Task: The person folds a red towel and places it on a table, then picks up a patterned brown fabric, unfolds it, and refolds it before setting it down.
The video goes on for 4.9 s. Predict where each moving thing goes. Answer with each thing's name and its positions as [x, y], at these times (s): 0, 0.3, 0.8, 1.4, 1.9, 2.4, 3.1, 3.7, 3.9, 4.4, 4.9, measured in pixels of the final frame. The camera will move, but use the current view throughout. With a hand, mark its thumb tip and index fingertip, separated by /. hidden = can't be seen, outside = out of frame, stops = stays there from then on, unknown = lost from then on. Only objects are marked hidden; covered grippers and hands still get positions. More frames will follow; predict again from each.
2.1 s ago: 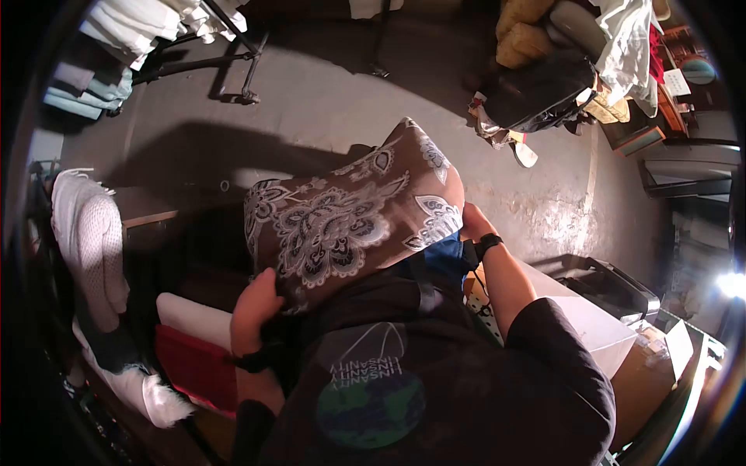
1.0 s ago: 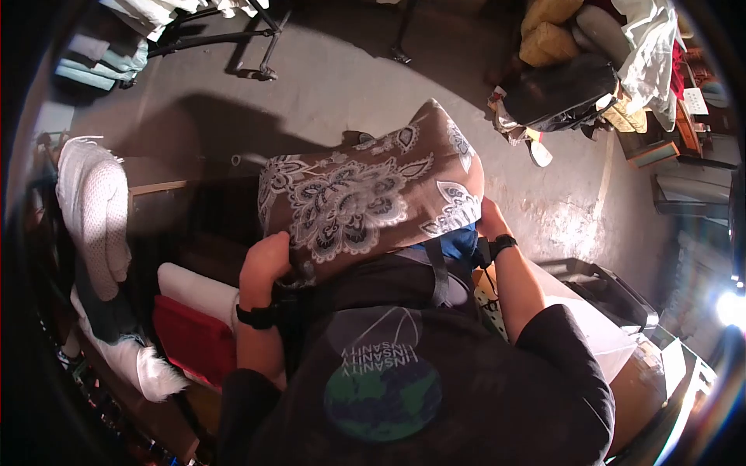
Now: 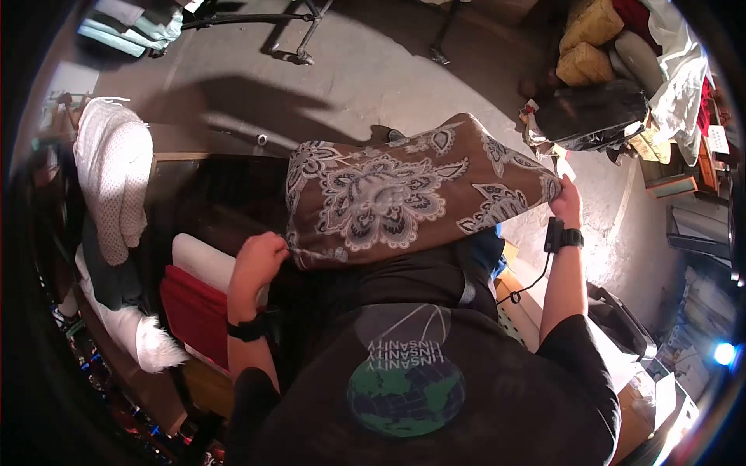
brown floral patterned fabric: [402, 193] [418, 164] [442, 190] [435, 187] [417, 182] [456, 170] [436, 178] [423, 180] [405, 174] [387, 186] [383, 187]
left hand: [284, 254]/[282, 249] [220, 197]/[217, 193] [316, 254]/[313, 246] [321, 235]/[314, 217] [348, 225]/[348, 202] [420, 207]/[452, 182] [383, 238]/[389, 222] [301, 180]/[313, 166] [252, 167]/[262, 149] [276, 252]/[275, 246] [294, 145]/[283, 156]
right hand: [557, 175]/[556, 167] [577, 170]/[577, 158] [610, 223]/[602, 217] [519, 193]/[516, 190] [474, 234]/[475, 234] [467, 241]/[465, 240] [482, 238]/[479, 202] [499, 214]/[491, 190] [488, 212]/[478, 191] [487, 221]/[470, 198] [487, 225]/[470, 199]

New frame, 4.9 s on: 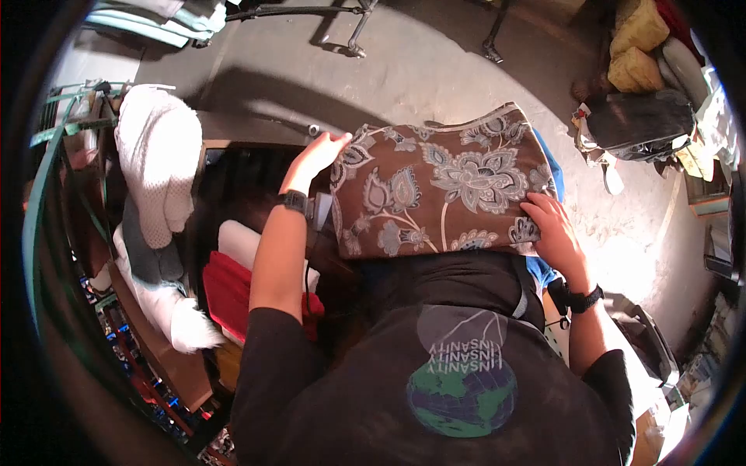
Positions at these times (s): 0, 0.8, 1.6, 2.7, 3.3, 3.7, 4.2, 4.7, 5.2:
brown floral patterned fabric: [441, 186] [445, 185] [472, 176] [459, 179] [455, 178] [453, 178] [451, 179] [450, 178] [444, 181]
left hand: [349, 138]/[338, 147] [374, 180]/[367, 161] [363, 234]/[374, 206] [370, 220]/[374, 210] stops
right hand: [541, 233]/[526, 206] [539, 236]/[525, 204] [546, 223]/[555, 202] [536, 216]/[551, 197] stops

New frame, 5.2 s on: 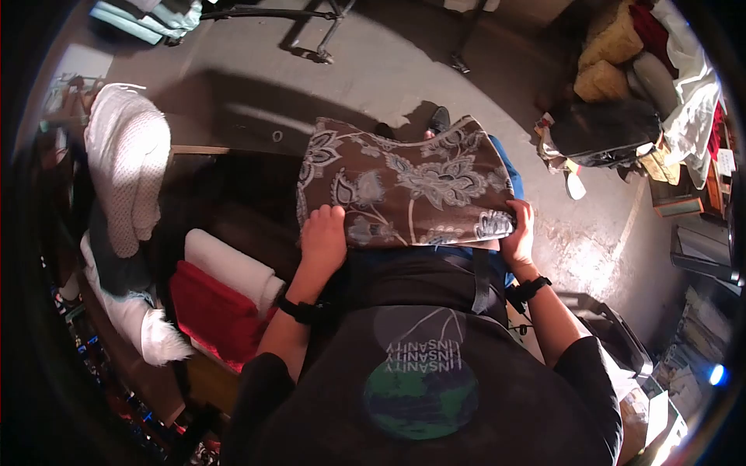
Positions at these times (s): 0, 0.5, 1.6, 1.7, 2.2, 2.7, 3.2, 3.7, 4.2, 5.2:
brown floral patterned fabric: [407, 189] [406, 189] [411, 189] [411, 189] [413, 189] [425, 177] [453, 209] [443, 208] [429, 204] [394, 206]
left hand: [335, 225]/[337, 218] [336, 225]/[337, 217] [337, 224]/[338, 218] [336, 224]/[338, 218] [323, 234]/[326, 225] [302, 219]/[309, 205] [352, 278]/[351, 268] [380, 260]/[376, 231] [383, 259]/[386, 228] [348, 218]/[360, 205]
right hand: [497, 219]/[509, 203] [498, 219]/[508, 202] [498, 219]/[509, 202] [498, 220]/[509, 203] [504, 223]/[512, 201] [554, 198]/[545, 169] [559, 255]/[550, 245] [534, 234]/[533, 239] [482, 179]/[478, 157] [456, 241]/[442, 206]

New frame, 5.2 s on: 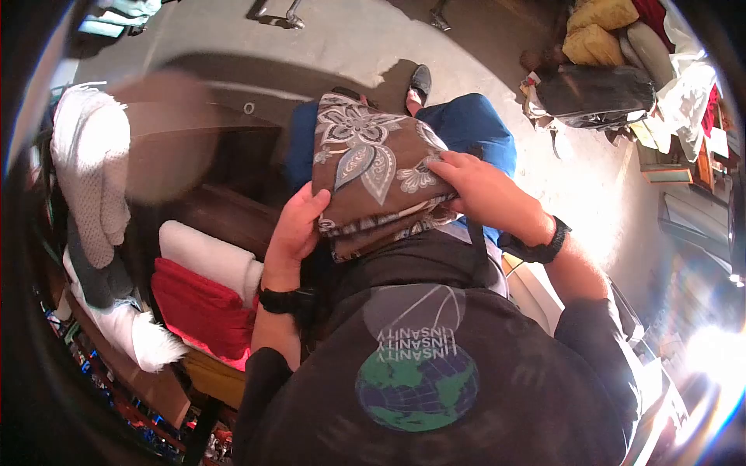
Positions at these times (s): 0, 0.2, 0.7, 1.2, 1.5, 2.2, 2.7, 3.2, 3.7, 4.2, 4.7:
brown floral patterned fabric: [379, 172] [380, 173] [376, 174] [377, 173] [376, 173] [390, 146] [394, 144] [478, 153] [415, 104] [397, 169] [398, 173]
left hand: [327, 190]/[339, 174] [329, 196]/[340, 179] [332, 214]/[322, 182] [337, 265]/[347, 222] [327, 235]/[347, 211] [385, 202]/[394, 167] [383, 212]/[384, 159] [374, 151]/[378, 122] [290, 152]/[299, 126] [343, 219]/[347, 203] [342, 220]/[352, 190]
right hand: [449, 208]/[433, 170] [459, 203]/[444, 175] [455, 227]/[441, 183] [468, 205]/[437, 177] [460, 204]/[444, 191] [408, 207]/[381, 149] [429, 176]/[408, 155] [549, 187]/[540, 151] [574, 156]/[568, 128] [507, 195]/[493, 186] [504, 192]/[493, 177]

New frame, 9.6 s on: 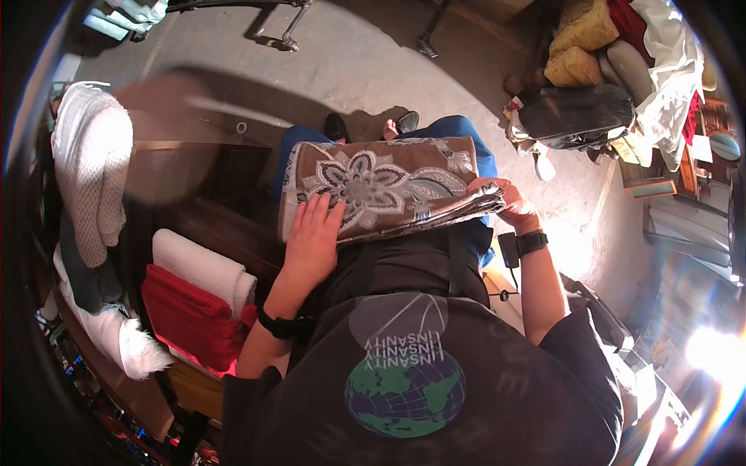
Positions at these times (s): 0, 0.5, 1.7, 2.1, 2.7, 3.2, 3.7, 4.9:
brown floral patterned fabric: [384, 189] [383, 189] [385, 188] [385, 188] [385, 188] [386, 186] [387, 186] [152, 269]
right hand: [487, 205]/[472, 189] [489, 206]/[471, 190] [488, 206]/[471, 189] [490, 206]/[473, 192] [489, 206]/[472, 192] [489, 205]/[472, 189] [488, 205]/[472, 190] [214, 169]/[185, 167]

